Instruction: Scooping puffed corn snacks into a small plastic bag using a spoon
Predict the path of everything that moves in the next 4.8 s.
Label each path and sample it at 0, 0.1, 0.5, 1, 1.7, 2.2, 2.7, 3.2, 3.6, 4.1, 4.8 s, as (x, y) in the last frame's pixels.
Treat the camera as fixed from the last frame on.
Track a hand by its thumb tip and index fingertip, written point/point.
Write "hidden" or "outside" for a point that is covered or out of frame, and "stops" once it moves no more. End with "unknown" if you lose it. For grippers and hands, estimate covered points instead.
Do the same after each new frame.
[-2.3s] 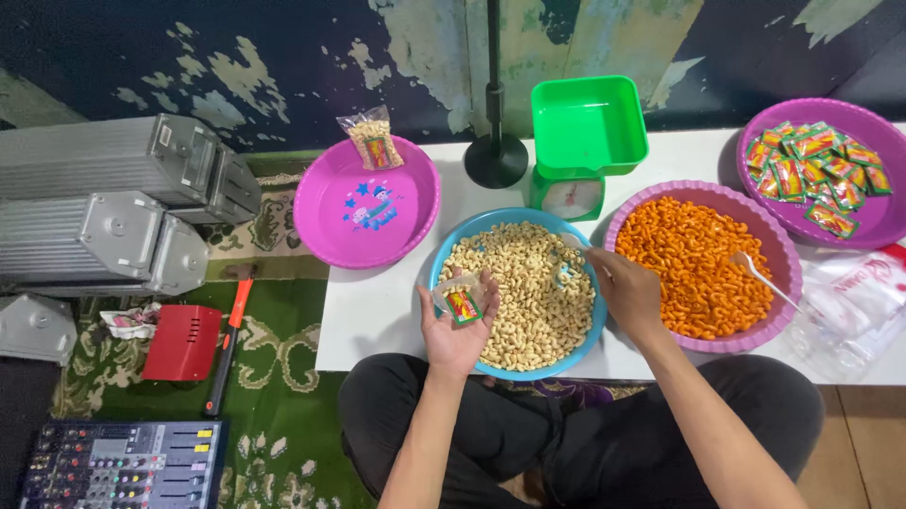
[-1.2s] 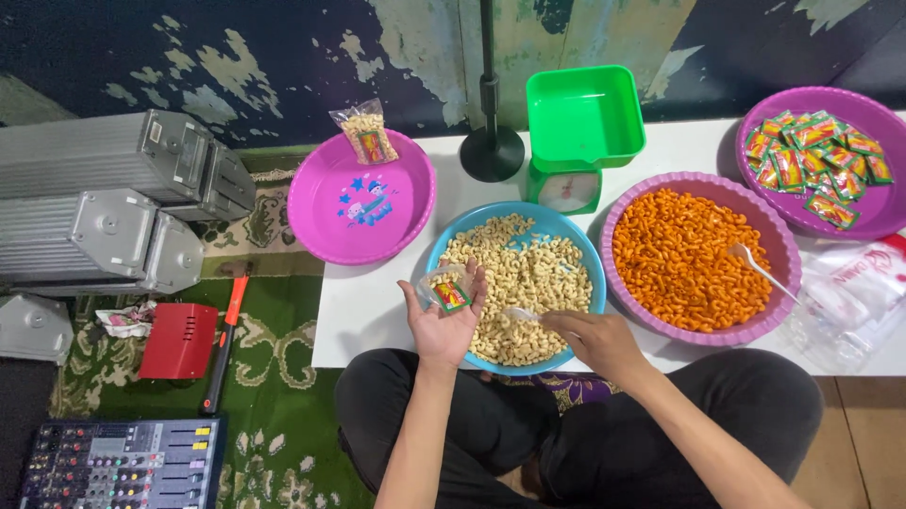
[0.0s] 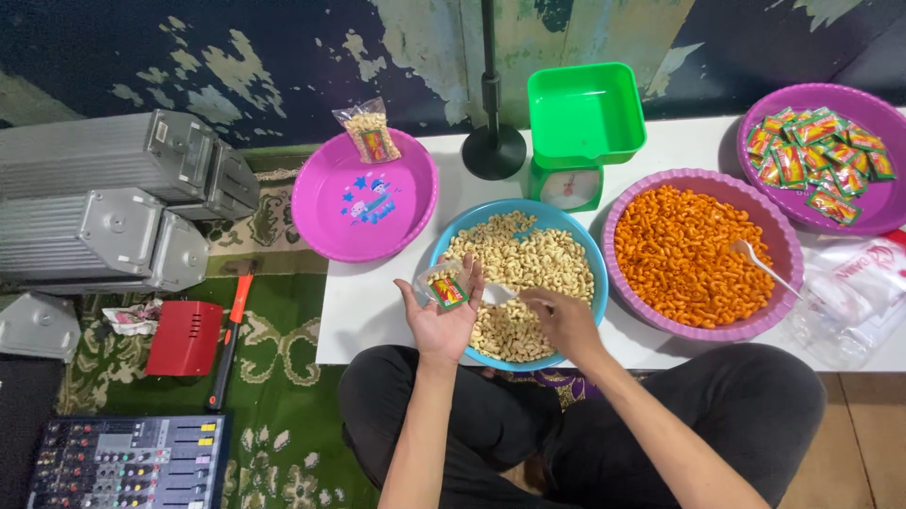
small clear plastic bag with colorful label: (443, 286) (443, 287) (446, 287) (451, 289) (453, 290) (455, 289) (458, 289) stops
white plastic spoon: (515, 297) (534, 291) (518, 284) (596, 283) (579, 293) (574, 294) (549, 284) (472, 296) (475, 292) (467, 297) (586, 274)
left hand: (392, 281)/(442, 257) (391, 281)/(442, 256) (395, 281)/(445, 257) (399, 281)/(452, 258) (402, 282)/(453, 260) (403, 281)/(454, 261) (412, 280)/(465, 263) (420, 279)/(475, 261) (422, 282)/(472, 260) (425, 281)/(474, 260) (414, 283)/(465, 260)
right hand: (531, 301)/(518, 293) (546, 299)/(538, 291) (533, 288)/(520, 285) (612, 296)/(601, 288) (594, 294)/(589, 287) (583, 294)/(580, 287) (561, 290)/(558, 279) (505, 316)/(479, 312) (498, 316)/(478, 313) (499, 314)/(468, 309) (599, 290)/(591, 280)

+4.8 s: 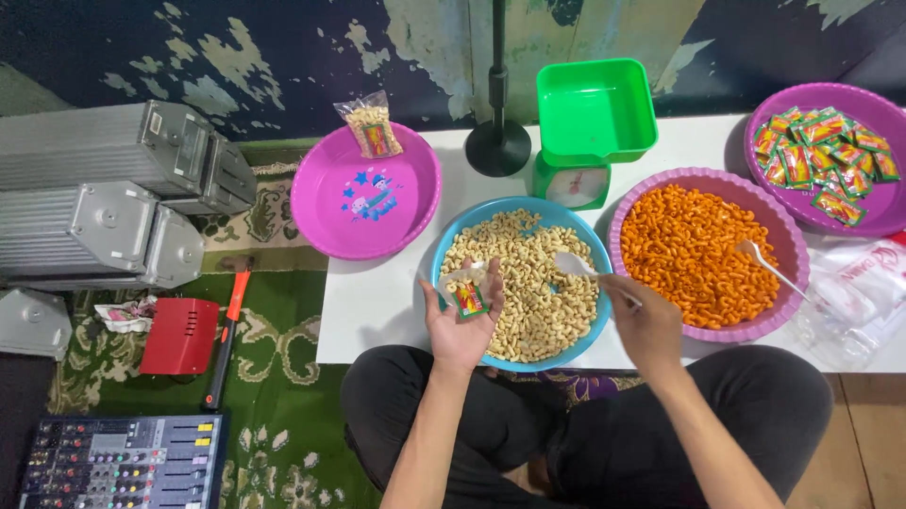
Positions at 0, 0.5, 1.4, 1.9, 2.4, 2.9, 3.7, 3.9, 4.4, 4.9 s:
white plastic spoon: (593, 274) (586, 288) (588, 288) (587, 288) (591, 285) (572, 282) (489, 294) (485, 297) (486, 300) (597, 258)
left hand: (417, 281)/(469, 259) (413, 284)/(466, 259) (412, 283)/(468, 258) (412, 285)/(468, 259) (416, 283)/(470, 260) (428, 279)/(481, 263) stops
right hand: (606, 291)/(598, 280) (588, 286)/(584, 282) (600, 290)/(598, 283) (595, 291)/(594, 283) (603, 288)/(601, 281) (585, 285)/(582, 276) (516, 319)/(494, 317) (512, 319)/(485, 319) (520, 325)/(489, 321) (617, 281)/(607, 265)

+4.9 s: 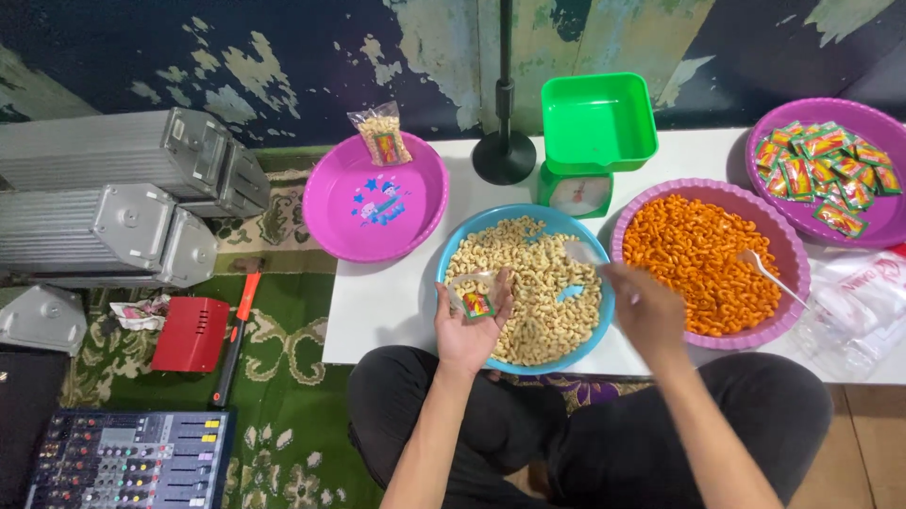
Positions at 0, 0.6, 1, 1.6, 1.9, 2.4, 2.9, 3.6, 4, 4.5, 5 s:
small clear plastic bag with colorful label: (473, 296) (467, 293) stops
white plastic spoon: (596, 263) (565, 283) (564, 299) (602, 270) (591, 242) (561, 244) (546, 286) (527, 311) (573, 318) (553, 283) (558, 286)
left hand: (437, 281)/(482, 268) (427, 281)/(475, 265) (409, 280)/(459, 258) (413, 282)/(462, 260) (419, 282)/(471, 264) (422, 282)/(474, 263) (421, 281)/(470, 263) stops
right hand: (616, 286)/(606, 270) (580, 292)/(568, 285) (580, 305)/(569, 298) (609, 271)/(604, 265) (605, 251)/(591, 240) (585, 273)/(566, 246) (586, 306)/(556, 291) (565, 325)/(536, 318) (619, 330)/(589, 324) (596, 301)/(563, 288) (599, 308)/(568, 292)

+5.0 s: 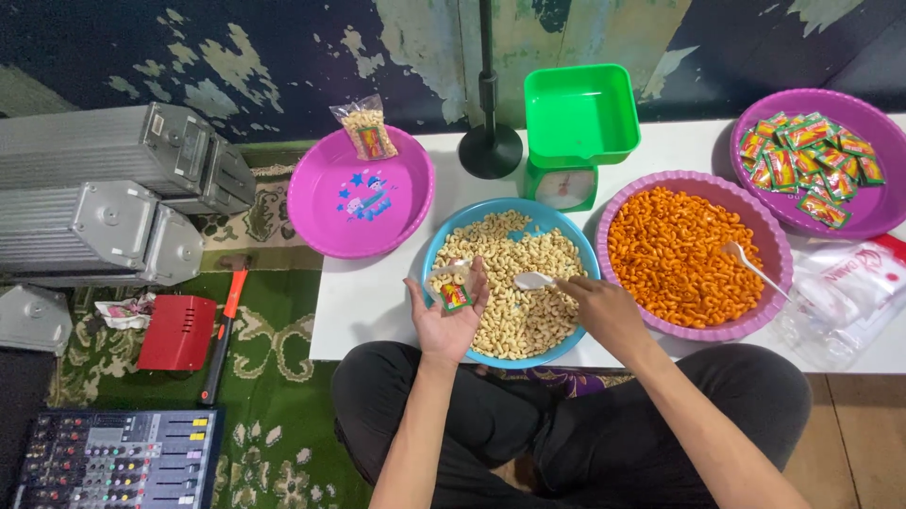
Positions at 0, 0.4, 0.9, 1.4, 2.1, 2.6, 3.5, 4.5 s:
white plastic spoon: (548, 281) (530, 306) (559, 247) (540, 301) (532, 270) (551, 260) (538, 279) (525, 223)
right hand: (588, 303)/(557, 287) (567, 320)/(536, 307) (589, 270)/(568, 250) (580, 325)/(553, 306) (563, 304)/(541, 279) (581, 291)/(556, 268) (579, 298)/(550, 283) (554, 239)/(530, 226)

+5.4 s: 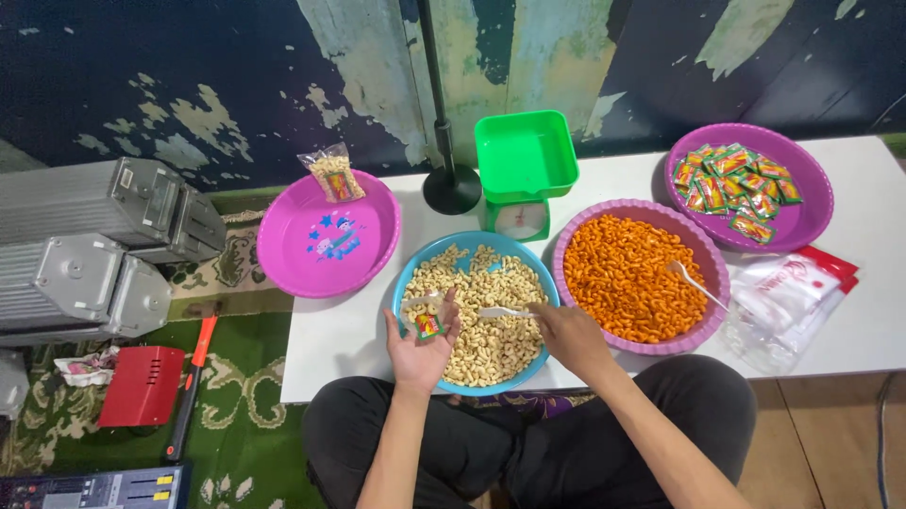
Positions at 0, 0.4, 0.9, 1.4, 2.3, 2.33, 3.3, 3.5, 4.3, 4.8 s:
white plastic spoon: (512, 312) (526, 314) (491, 334) (510, 337) (492, 311) (488, 311) (513, 288) (513, 286) (522, 293) (522, 302)
right hand: (540, 323)/(528, 310) (539, 312)/(550, 283) (512, 343)/(495, 339) (536, 343)/(523, 346) (520, 311)/(510, 312) (516, 312)/(506, 313) (540, 300)/(525, 293) (533, 300)/(519, 292) (541, 307)/(530, 300) (531, 318)/(534, 296)

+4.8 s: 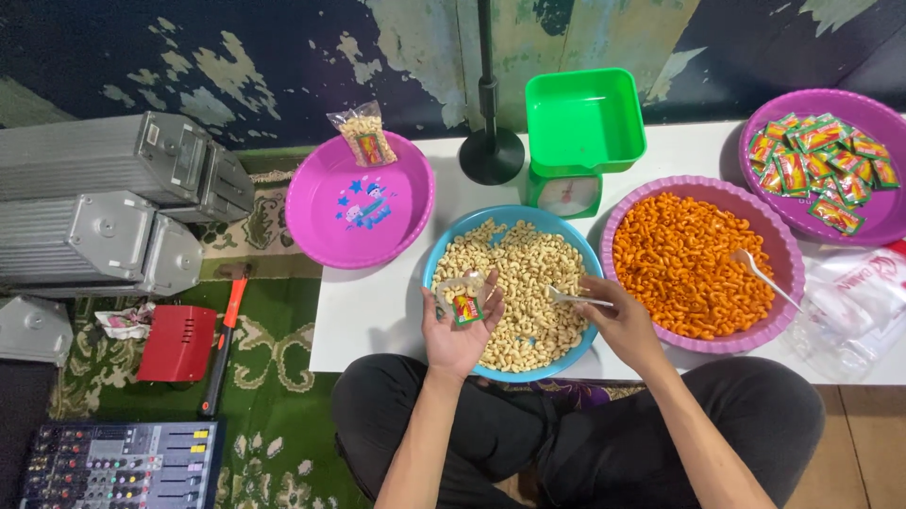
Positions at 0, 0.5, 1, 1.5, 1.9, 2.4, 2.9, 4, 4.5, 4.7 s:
small clear plastic bag with colorful label: (463, 301) (471, 302) (479, 293) (489, 301) (487, 318) (483, 310) (464, 303) (476, 305) stops
white plastic spoon: (578, 298) (588, 303) (588, 303) (588, 303) (588, 303) (588, 303) (582, 301) (586, 291) (475, 323) (466, 329)
left hand: (420, 287)/(471, 269) (435, 288)/(489, 275) (449, 308)/(449, 267) (530, 334)/(471, 269) (518, 323)/(477, 284) (517, 317)/(469, 295) (505, 326)/(462, 283) (510, 314)/(461, 271) (511, 315)/(459, 271) (506, 319)/(470, 277)
right hand: (574, 306)/(579, 281) (516, 309)/(493, 308) (508, 295)/(499, 289) (513, 309)/(516, 310) (504, 348)/(503, 347) (587, 314)/(615, 286) (588, 297)/(579, 286) (617, 284)/(606, 281) (524, 336)/(507, 323) (518, 341)/(501, 326)

